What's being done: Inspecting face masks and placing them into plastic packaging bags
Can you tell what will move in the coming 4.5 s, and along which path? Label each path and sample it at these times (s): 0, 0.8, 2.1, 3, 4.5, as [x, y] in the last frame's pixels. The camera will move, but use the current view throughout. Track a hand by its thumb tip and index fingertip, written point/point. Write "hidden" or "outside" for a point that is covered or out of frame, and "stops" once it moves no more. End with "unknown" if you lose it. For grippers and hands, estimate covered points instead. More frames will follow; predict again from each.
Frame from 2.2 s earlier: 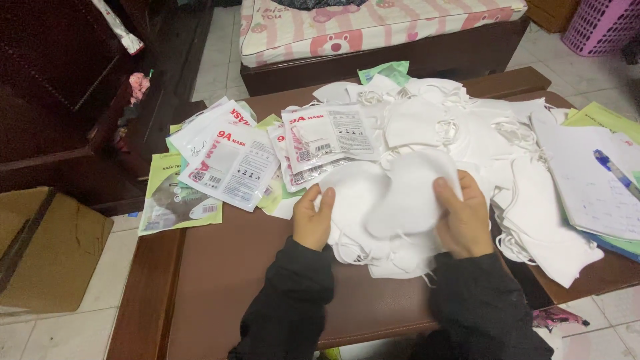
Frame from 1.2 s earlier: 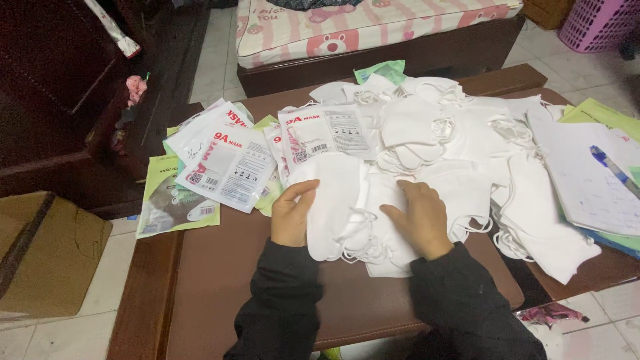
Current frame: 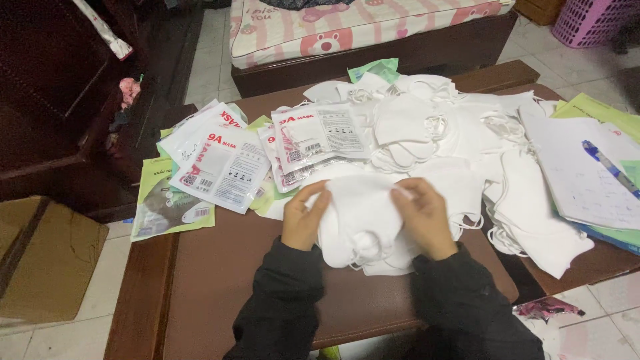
stack of white face masks: [358, 218] [332, 205] [330, 204] [340, 211] [356, 226]
left hand: [327, 191]/[327, 181] [311, 192]/[314, 185] [307, 192]/[310, 182] [316, 191]/[316, 187] [332, 199]/[318, 178]
right hand: [395, 192]/[397, 185] [397, 210]/[400, 204] [428, 182]/[433, 176] [384, 213]/[392, 198] [380, 212]/[376, 191]

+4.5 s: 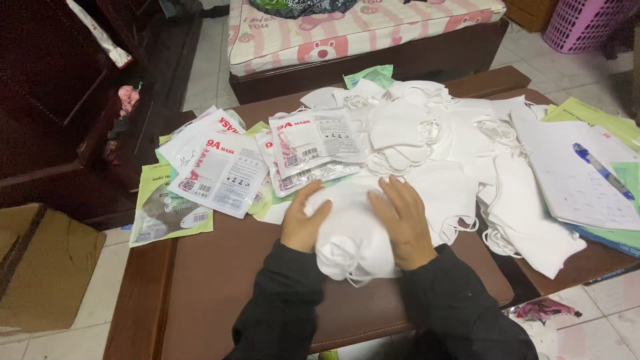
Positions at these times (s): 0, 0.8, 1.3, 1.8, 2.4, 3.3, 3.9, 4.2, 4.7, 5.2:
stack of white face masks: [352, 228] [355, 225] [356, 229] [331, 204] [339, 205] stops
left hand: [328, 202]/[315, 182] [357, 223]/[337, 177] [357, 224]/[338, 179] [326, 198]/[314, 180] [329, 187]/[340, 178] [331, 188]/[340, 178] [332, 188]/[342, 177] [333, 193]/[341, 181] [335, 190]/[341, 177] [336, 189]/[346, 179]
right hand: [375, 215]/[371, 193] [361, 223]/[363, 204] [363, 228]/[366, 217] [373, 228]/[385, 179] [380, 222]/[378, 193] [382, 210]/[376, 200] [378, 213]/[373, 200] [372, 222]/[375, 201] [380, 215]/[379, 193] [378, 217]/[385, 185]

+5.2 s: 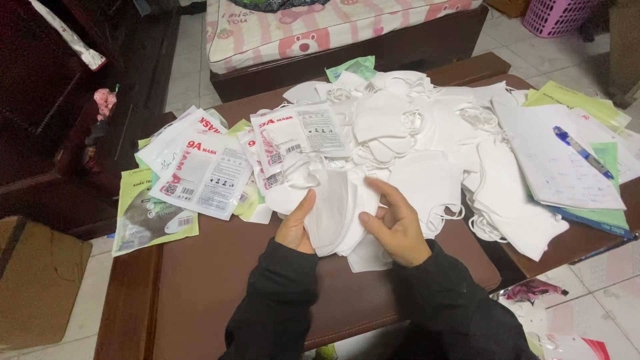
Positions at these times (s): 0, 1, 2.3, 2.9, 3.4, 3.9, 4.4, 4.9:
stack of white face masks: [325, 205] [324, 205] [329, 203] [334, 200] [353, 197] [372, 194] [369, 188] [386, 177]
white 9A MASK plastic bag: [203, 177] [203, 177] [203, 177] [203, 177] [203, 177] [212, 176] [206, 173] [220, 222]
left hand: [321, 188]/[330, 177] [323, 194]/[327, 179] [323, 190]/[314, 171] [340, 217]/[323, 197] [311, 195]/[285, 178] [230, 203]/[202, 194] [214, 207]/[208, 196] [156, 237]/[146, 231]
right hand: [365, 213]/[370, 181] [368, 214]/[364, 197] [366, 210]/[382, 168] [356, 220]/[361, 192] [356, 193]/[381, 192] [378, 198]/[390, 187] [376, 195]/[389, 181] [391, 187]/[404, 172]

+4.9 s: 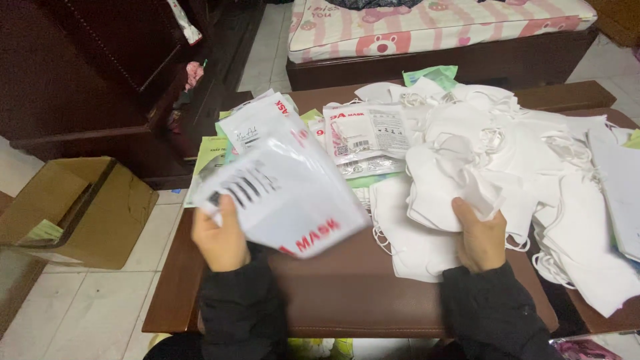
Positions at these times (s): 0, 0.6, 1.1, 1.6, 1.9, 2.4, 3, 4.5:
stack of white face masks: [450, 188] [453, 189] [453, 190] [451, 190] [452, 191] [452, 191] [373, 243] [364, 211]
white 9A MASK plastic bag: [283, 195] [318, 220] [314, 224] [306, 228] [317, 230] [314, 236] [308, 246] [353, 205]
left hand: [229, 194]/[222, 187] [353, 261]/[326, 218] [358, 213]/[319, 179] [323, 231]/[325, 222] [336, 236]/[340, 232] [343, 229]/[325, 201] [333, 238]/[326, 224] [381, 258]/[390, 250]
right hand: [454, 199]/[471, 187] [458, 199]/[474, 187] [456, 199]/[473, 190] [456, 201]/[473, 191] [457, 199]/[474, 189] [455, 200]/[472, 190] [389, 246]/[388, 232] [371, 246]/[371, 219]

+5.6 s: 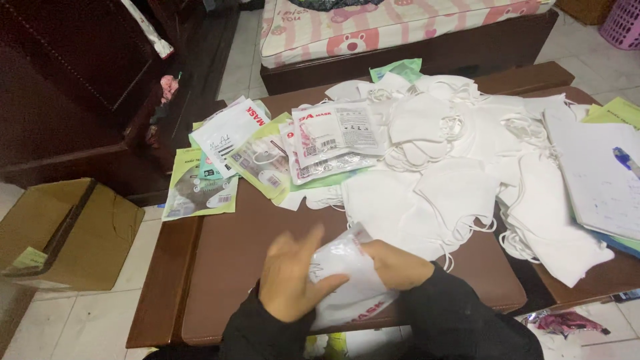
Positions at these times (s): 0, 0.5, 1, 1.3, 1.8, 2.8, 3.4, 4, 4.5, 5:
white 9A MASK plastic bag: [348, 278] [326, 162] [331, 124] stops
small stack of white face masks: [390, 210] [390, 210] [390, 210] [390, 210] [360, 215] [339, 208] [367, 208] [394, 204] [378, 211] [355, 199]
left hand: [347, 278]/[321, 230] [287, 158]/[286, 167] [300, 117]/[277, 106] [314, 159]/[295, 139] [349, 188]/[344, 178] [320, 190]/[323, 180] [314, 191]/[315, 180] [331, 192]/[333, 189] [332, 196]/[331, 188] [313, 191]/[318, 181]
right hand: [345, 278]/[340, 274] [397, 196]/[394, 189] [406, 200]/[409, 193] [396, 203]/[402, 193] [400, 202]/[403, 197] [400, 195]/[401, 190] [400, 192]/[399, 185] [387, 194]/[382, 191] [380, 197]/[381, 188] [385, 204]/[389, 195]

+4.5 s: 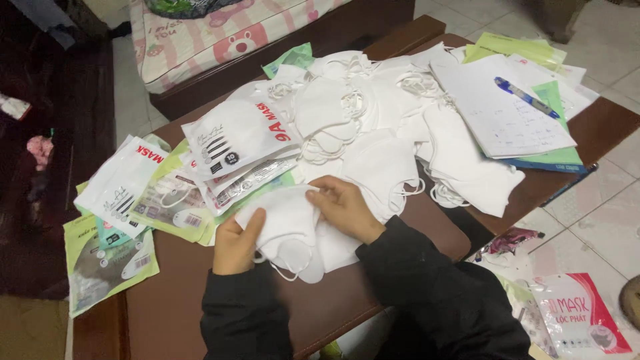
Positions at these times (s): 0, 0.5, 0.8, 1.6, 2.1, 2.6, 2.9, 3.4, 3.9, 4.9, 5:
small stack of white face masks: [285, 228] [255, 226] [252, 228] [251, 225] [222, 220] [292, 249] [282, 245] [292, 242] [267, 243] [296, 238] [301, 237]
left hand: [261, 212]/[259, 204] [239, 215]/[239, 203] [240, 207]/[242, 200] [235, 208]/[229, 200] [208, 212]/[203, 202] [269, 205]/[293, 198] [264, 202]/[278, 201] [264, 206]/[260, 187] [257, 212]/[249, 196] [273, 207]/[271, 197] [272, 206]/[269, 196]
right hand: [310, 195]/[309, 185] [320, 199]/[320, 189] [338, 174]/[335, 170] [319, 254]/[311, 223] [326, 197]/[327, 189] [323, 202]/[325, 197] [322, 197]/[324, 191] [339, 183]/[338, 182] [334, 207]/[325, 186] [392, 175]/[406, 146] [396, 169]/[402, 150]

